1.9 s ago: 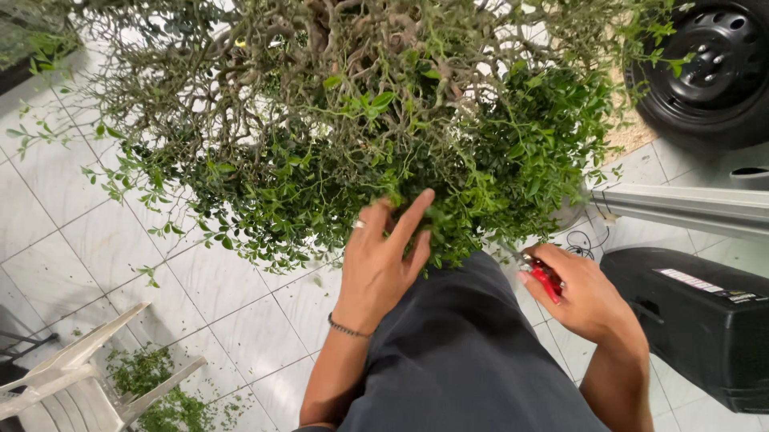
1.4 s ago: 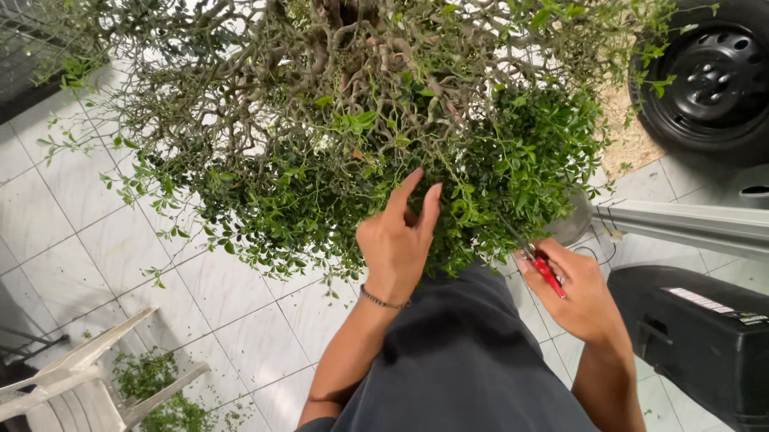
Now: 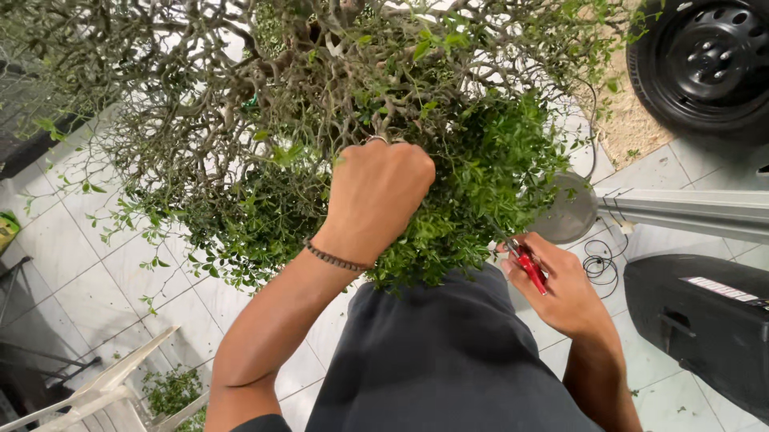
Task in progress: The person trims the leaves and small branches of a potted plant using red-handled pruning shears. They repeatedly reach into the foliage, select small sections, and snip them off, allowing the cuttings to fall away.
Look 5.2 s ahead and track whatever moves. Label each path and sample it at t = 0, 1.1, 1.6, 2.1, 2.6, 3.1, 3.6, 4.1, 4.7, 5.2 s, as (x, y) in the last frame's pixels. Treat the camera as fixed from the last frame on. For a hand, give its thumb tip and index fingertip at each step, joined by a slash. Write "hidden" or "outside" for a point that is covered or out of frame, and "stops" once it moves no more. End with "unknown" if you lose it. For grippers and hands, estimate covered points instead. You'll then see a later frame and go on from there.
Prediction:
red-handled pruning shears: (523, 258) (610, 237) (520, 213) (499, 216) (522, 206) (515, 205) (515, 193) (515, 197) (518, 212) (501, 213)
left hand: (391, 169)/(395, 187) (478, 239)/(510, 226) (471, 219)/(474, 214) (462, 223)/(454, 217) (472, 224)/(469, 239) (475, 220)/(473, 228) (472, 223)/(472, 227) (470, 224)/(472, 227) (457, 233)/(452, 222) (460, 232)/(459, 222)
right hand: (508, 268)/(507, 256) (589, 243)/(595, 219) (526, 221)/(521, 194) (501, 218)/(504, 199) (543, 194)/(525, 180) (534, 177)/(527, 184) (536, 172)/(516, 172) (525, 165)/(535, 187) (527, 201)/(519, 190) (517, 205)/(505, 200)

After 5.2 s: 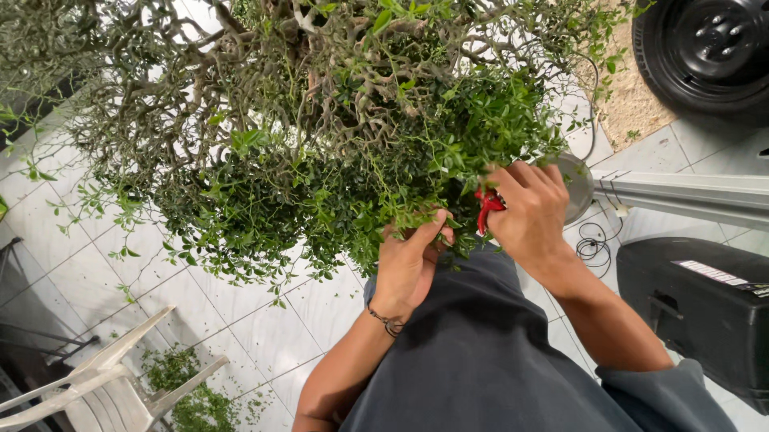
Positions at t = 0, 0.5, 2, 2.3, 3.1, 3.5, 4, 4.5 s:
red-handled pruning shears: (485, 198) (481, 186) (528, 237) (488, 256) (445, 217) (448, 222) (432, 224) (436, 221)
left hand: (442, 218)/(442, 206) (451, 217)/(440, 207) (367, 164)/(389, 151) (366, 161)/(375, 143) (348, 161)/(371, 151) (345, 165)/(365, 158) stops
right hand: (503, 189)/(489, 183) (505, 154)/(495, 169) (506, 242)/(507, 235) (474, 262)/(478, 262) (436, 218)/(435, 238) (441, 227)/(439, 237) (428, 221)/(420, 233) (433, 226)/(422, 238)

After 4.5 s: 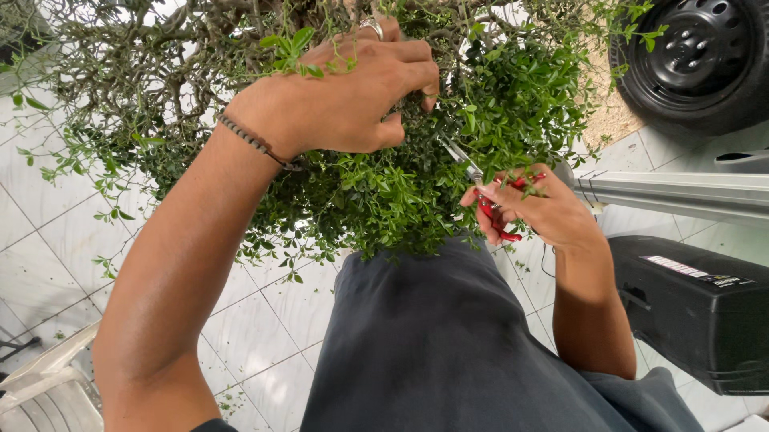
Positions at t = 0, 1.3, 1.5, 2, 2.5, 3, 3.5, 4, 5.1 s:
red-handled pruning shears: (483, 186) (466, 186) (475, 192) (468, 182) (472, 187) (467, 185) (470, 191) (473, 189) (466, 194)
right hand: (483, 189)/(464, 206) (463, 183)/(448, 207) (478, 188)/(459, 214) (469, 174)/(450, 198) (477, 180)/(454, 207) (471, 176)/(453, 203) (476, 185)/(466, 212) (478, 181)/(456, 211) (474, 189)/(446, 214)

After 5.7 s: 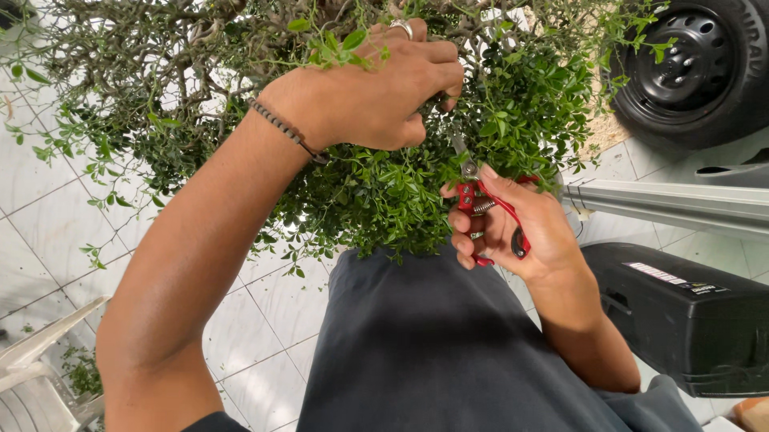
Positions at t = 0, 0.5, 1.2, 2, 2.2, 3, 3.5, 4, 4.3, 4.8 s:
red-handled pruning shears: (471, 186) (469, 203) (484, 193) (487, 191) (488, 188) (488, 185) (489, 185) (488, 179) (482, 193) (479, 173)
right hand: (483, 170)/(444, 197) (477, 196)/(443, 219) (493, 184)/(457, 207) (497, 182)/(461, 203) (499, 179)/(466, 200) (499, 175)/(469, 196) (497, 174)/(475, 199) (497, 166)/(471, 189) (494, 179)/(457, 206) (491, 157)/(455, 180)

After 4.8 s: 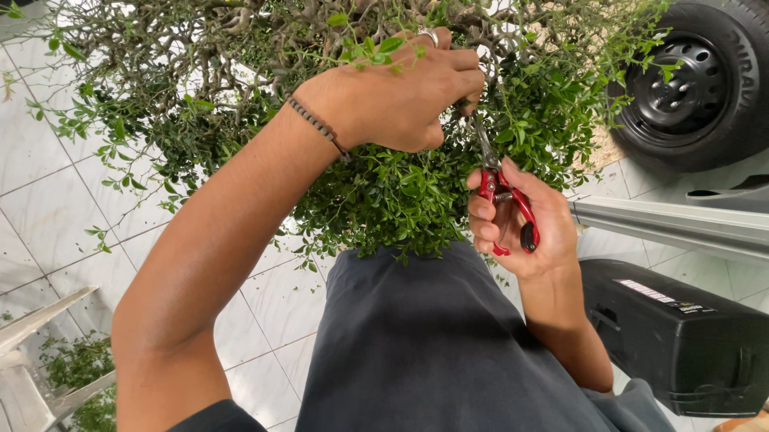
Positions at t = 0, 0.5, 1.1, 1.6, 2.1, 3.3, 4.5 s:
red-handled pruning shears: (494, 178) (484, 192) (479, 187) (542, 218) (507, 190) stops
left hand: (429, 124)/(454, 117) (434, 126)/(458, 117) (432, 125)/(456, 117) (448, 133)/(475, 102) (440, 120)/(474, 108) (441, 125)/(475, 104) (494, 133)/(498, 78)
right hand: (507, 163)/(470, 182) (490, 186)/(460, 201) (472, 184)/(458, 203) (524, 217)/(517, 218) (491, 187)/(492, 204) (494, 189)/(485, 208) (495, 198)/(508, 220)

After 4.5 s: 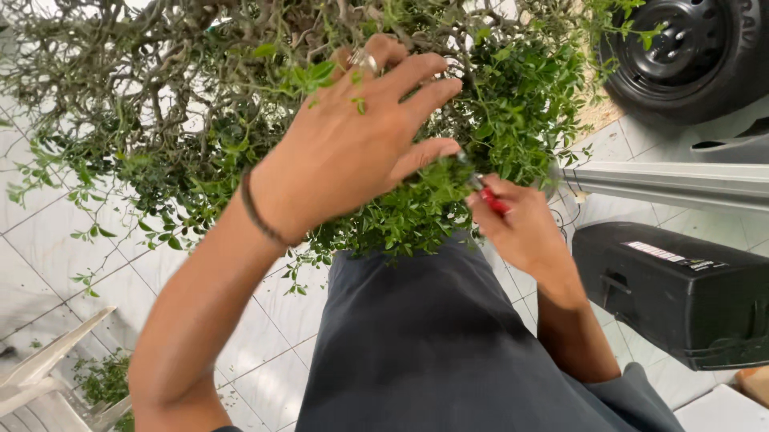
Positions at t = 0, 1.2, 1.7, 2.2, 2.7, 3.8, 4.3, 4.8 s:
red-handled pruning shears: (484, 191) (536, 203) (537, 204) (539, 202) (541, 195) (564, 165) (564, 178) (548, 184)
left hand: (452, 143)/(448, 84) (499, 198)/(491, 191) (486, 205)/(479, 187) (489, 204)/(485, 188) (491, 201)/(488, 195) (504, 200)/(505, 200) (505, 199)/(504, 202) (501, 197)/(494, 194)
right hand: (472, 197)/(488, 218) (542, 193)/(534, 179) (539, 190)/(534, 180) (543, 193)/(539, 181) (551, 187)/(546, 172) (614, 141)/(592, 142) (584, 162)/(564, 149) (553, 179)/(546, 161)

